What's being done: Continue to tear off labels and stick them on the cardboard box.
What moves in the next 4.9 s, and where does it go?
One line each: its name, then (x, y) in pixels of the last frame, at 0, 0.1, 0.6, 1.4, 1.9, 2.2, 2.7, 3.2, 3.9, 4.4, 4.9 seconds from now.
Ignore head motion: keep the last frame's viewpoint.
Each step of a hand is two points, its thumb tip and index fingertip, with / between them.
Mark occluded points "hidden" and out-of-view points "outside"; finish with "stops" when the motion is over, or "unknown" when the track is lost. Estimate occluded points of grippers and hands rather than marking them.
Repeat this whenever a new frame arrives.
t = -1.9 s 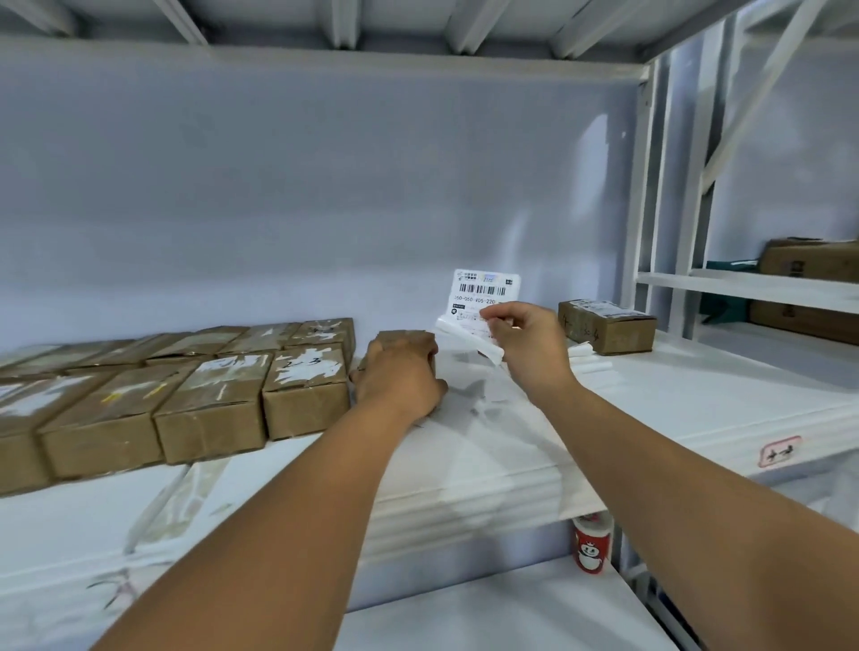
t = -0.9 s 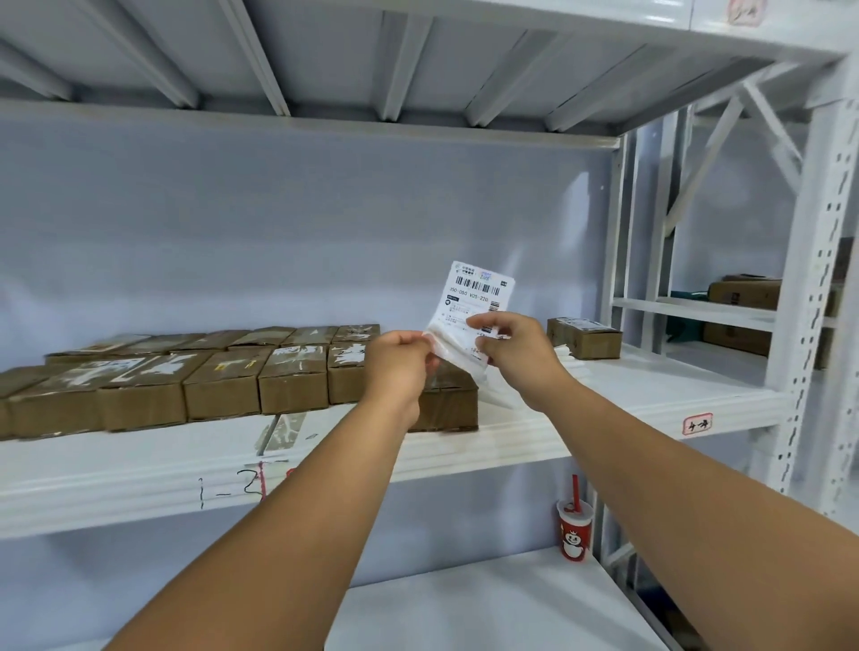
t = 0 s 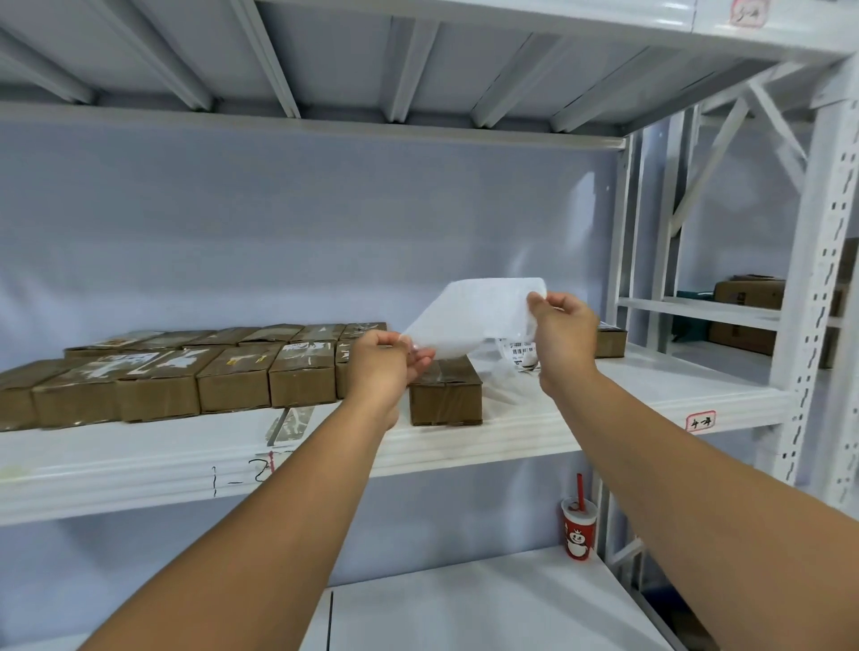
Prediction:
white shipping label: (503, 306) (526, 294) (576, 285) (526, 296) (541, 322) (517, 317) (453, 314) (446, 335) (440, 341) stops
translucent label backing sheet: (435, 329) (432, 322) (388, 321) (461, 303) (511, 383) (500, 382) (500, 382) hidden hidden hidden hidden
left hand: (401, 339)/(406, 338) (386, 339)/(392, 335) (348, 325)/(353, 321) (444, 313)/(457, 310) (525, 357)/(519, 360) (457, 326)/(464, 316) (427, 320)/(441, 306) (407, 347)/(412, 335) (429, 363)/(431, 340) (417, 358)/(429, 332) (419, 363)/(427, 334)
right hand: (531, 293)/(533, 301) (560, 284)/(556, 298) (575, 278)/(568, 288) (513, 304)/(524, 308) (538, 329)/(542, 324) (509, 326)/(512, 324) (476, 316)/(465, 327) (460, 358)/(448, 349) (459, 355)/(444, 357) (458, 361)/(451, 355) (456, 366)/(447, 360)

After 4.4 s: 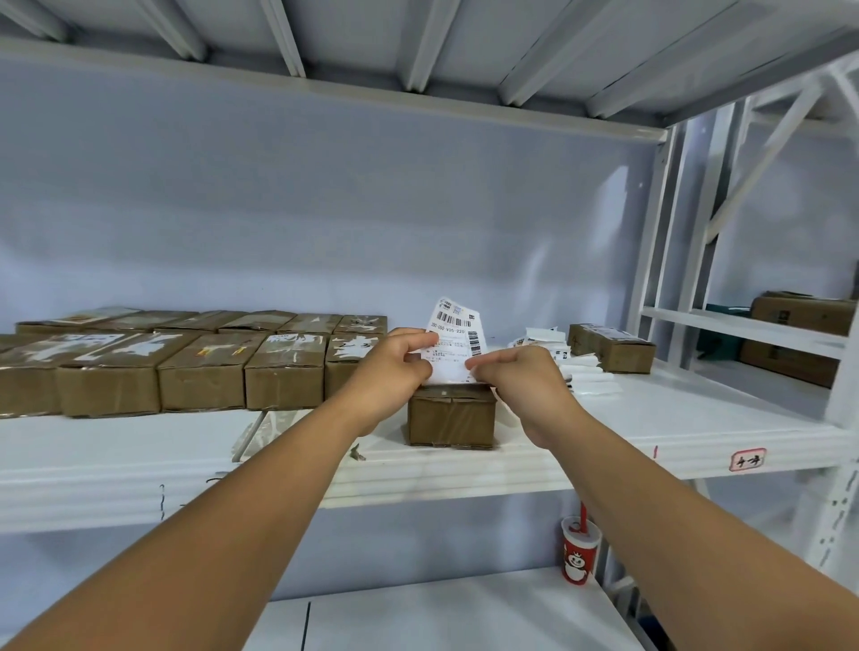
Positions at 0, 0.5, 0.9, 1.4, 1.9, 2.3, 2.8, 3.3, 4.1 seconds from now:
white shipping label: (454, 342) (450, 349) (452, 350) (453, 351) (453, 360) (453, 375) (457, 377) (462, 373) (452, 377)
left hand: (421, 363)/(437, 334) (424, 369)/(436, 336) (431, 377)/(436, 339) (443, 377)/(451, 352) (441, 375)/(463, 370) (443, 376)/(460, 364) (457, 372)/(444, 386) (480, 383)/(481, 362) (422, 378)/(439, 361)
right hand: (471, 371)/(463, 363) (468, 376)/(458, 369) (468, 377)/(460, 370) (468, 382)/(453, 379) (465, 383)/(456, 373) (466, 383)/(454, 376) (466, 381)/(473, 342) (466, 376)/(474, 346) (481, 376)/(460, 372)

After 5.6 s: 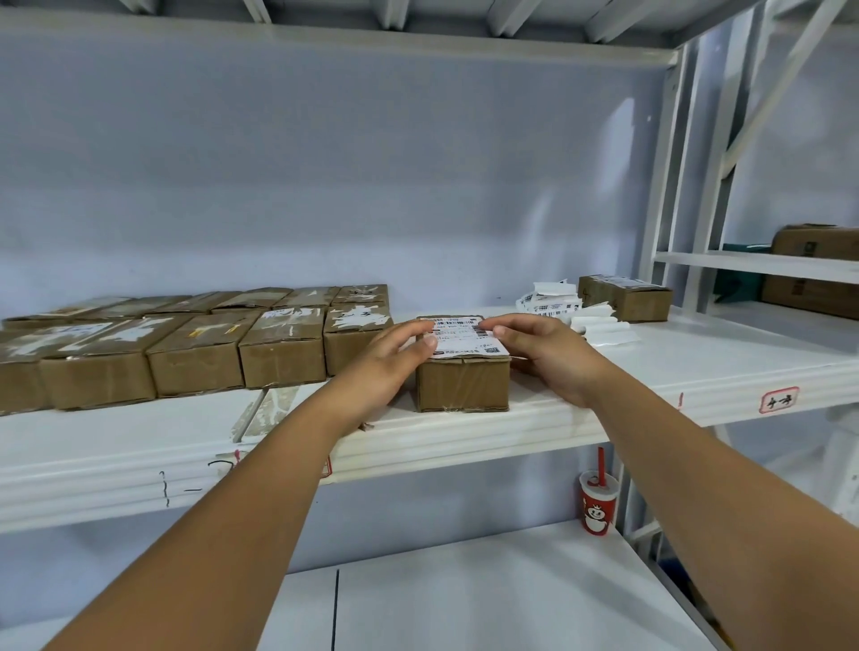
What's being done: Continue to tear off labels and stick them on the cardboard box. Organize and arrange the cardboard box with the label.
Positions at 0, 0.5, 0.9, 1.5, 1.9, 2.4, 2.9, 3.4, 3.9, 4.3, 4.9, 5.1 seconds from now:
small taped cardboard box: (460, 365) (455, 360) (526, 296) (694, 299) (687, 318) (692, 314) (683, 314) stops
white shipping label: (460, 337) (453, 334) (524, 271) (693, 276) (681, 298) (689, 296) stops
stack of white shipping labels: (570, 314) (570, 314) (570, 314) (570, 314) (570, 314) (570, 314) (570, 314) (579, 305) (624, 222) (553, 297) (463, 337) (469, 338)
cardboard box with torn label residue: (356, 334) (356, 334) (356, 334) (356, 334) (356, 334) (356, 334) (356, 334) (356, 334) (356, 334) (356, 334) (369, 334) (375, 335)
left hand: (433, 333)/(443, 320) (415, 335)/(427, 335) (520, 312)/(489, 259) (676, 325)/(673, 279) (670, 331)/(679, 303) (679, 342)/(686, 297) (649, 318)/(640, 281) (562, 325)/(559, 307) (593, 270)/(600, 248) (508, 366)/(536, 308) (383, 352)/(359, 295) (391, 354)/(373, 302)
right hand: (489, 334)/(477, 329) (487, 322)/(478, 360) (563, 293)/(558, 280) (736, 276)/(720, 274) (718, 291)/(692, 297) (682, 300)/(705, 275) (676, 317)/(697, 281) (678, 313)/(691, 280) (674, 260)/(660, 270) (551, 320)/(542, 304) (494, 351)/(487, 346) (509, 338)/(500, 314)

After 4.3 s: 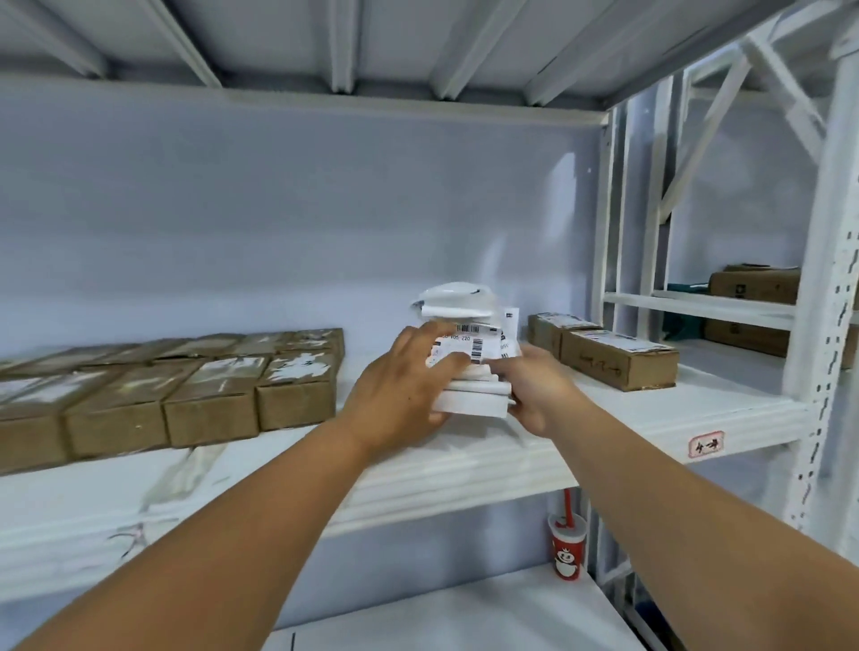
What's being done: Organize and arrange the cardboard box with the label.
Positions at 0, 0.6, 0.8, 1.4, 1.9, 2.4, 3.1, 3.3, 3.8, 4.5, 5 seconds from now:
stack of white shipping labels: (470, 352) (388, 391) (398, 391) (387, 396) (397, 399) (398, 405) (398, 405) (398, 405) (398, 405) (398, 405) (379, 402)
cardboard box with torn label residue: (298, 387) (302, 386) (308, 386) (314, 409) (322, 420) stops
white shipping label: hidden hidden hidden hidden (404, 381) (402, 382) (405, 386) (403, 387) (396, 384) (379, 374) (358, 356)
left hand: (437, 419)/(460, 360) (311, 406)/(290, 348) (320, 408)/(304, 354) (337, 411)/(337, 377) (390, 385)/(398, 370) (390, 367)/(394, 379) (399, 383)/(404, 385) (400, 383)/(400, 386) (386, 368)/(386, 382) (345, 358)/(368, 358) (322, 327)/(340, 316)
right hand: (480, 370)/(473, 353) (427, 401)/(419, 397) (444, 387)/(438, 362) (398, 379)/(401, 390) (398, 399)/(409, 384) (415, 392)/(425, 385) (418, 393)/(420, 386) (411, 395)/(419, 388) (418, 408)/(430, 399) (401, 413)/(394, 409) (378, 408)/(397, 426)

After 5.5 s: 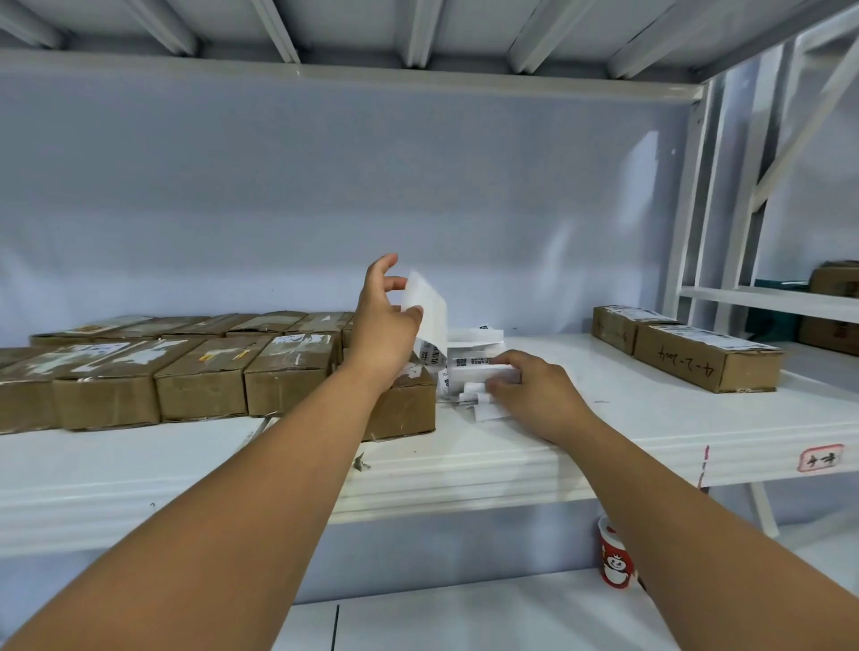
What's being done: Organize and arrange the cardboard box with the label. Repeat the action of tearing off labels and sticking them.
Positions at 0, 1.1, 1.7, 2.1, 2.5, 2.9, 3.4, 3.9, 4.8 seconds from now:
white shipping label: (427, 318) (452, 287) (463, 320) (454, 284) (392, 246) (426, 292) (409, 321) (404, 321) (397, 317)
translucent label backing sheet: hidden hidden hidden (536, 332) (589, 355) (584, 362) (560, 361) (610, 369) (610, 369)
left hand: (411, 307)/(397, 254) (477, 341)/(472, 313) (440, 310)/(438, 321) (387, 257)/(391, 277) (377, 266)/(386, 287) (410, 314)/(411, 312) (401, 336)/(398, 331) (402, 336)/(397, 331) (408, 379)/(386, 332)
right hand: (489, 375)/(485, 362) (481, 311)/(475, 301) (486, 357)/(488, 300) (582, 362)/(604, 346) (663, 379)/(638, 351) (650, 343)/(629, 320) (599, 385)/(575, 384) (472, 304)/(469, 319) (413, 321)/(397, 306)

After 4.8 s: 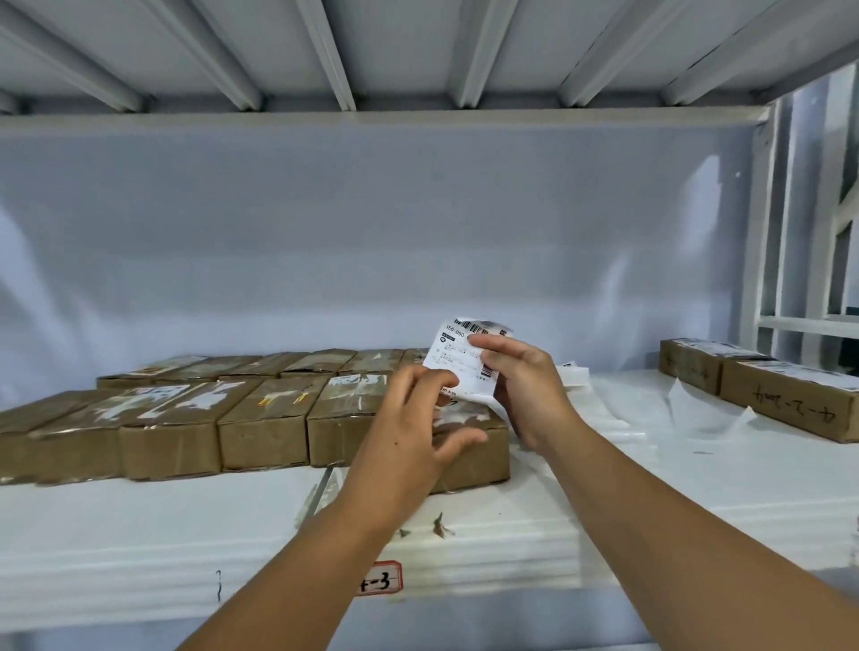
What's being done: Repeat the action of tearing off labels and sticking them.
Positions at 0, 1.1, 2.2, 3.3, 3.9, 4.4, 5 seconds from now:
white shipping label: (467, 358) (463, 373) (455, 382) (453, 389) stops
left hand: (487, 429)/(458, 376) (443, 402)/(440, 385) (444, 409)/(439, 396) (431, 412)/(438, 412) (433, 417)/(441, 420) (433, 421)/(442, 427) (436, 409)/(445, 416)
right hand: (480, 362)/(465, 346) (462, 374)/(454, 360) (461, 397)/(446, 381) (464, 396)/(446, 379) (461, 408)/(440, 386) (450, 400)/(446, 384) (459, 393)/(447, 376)

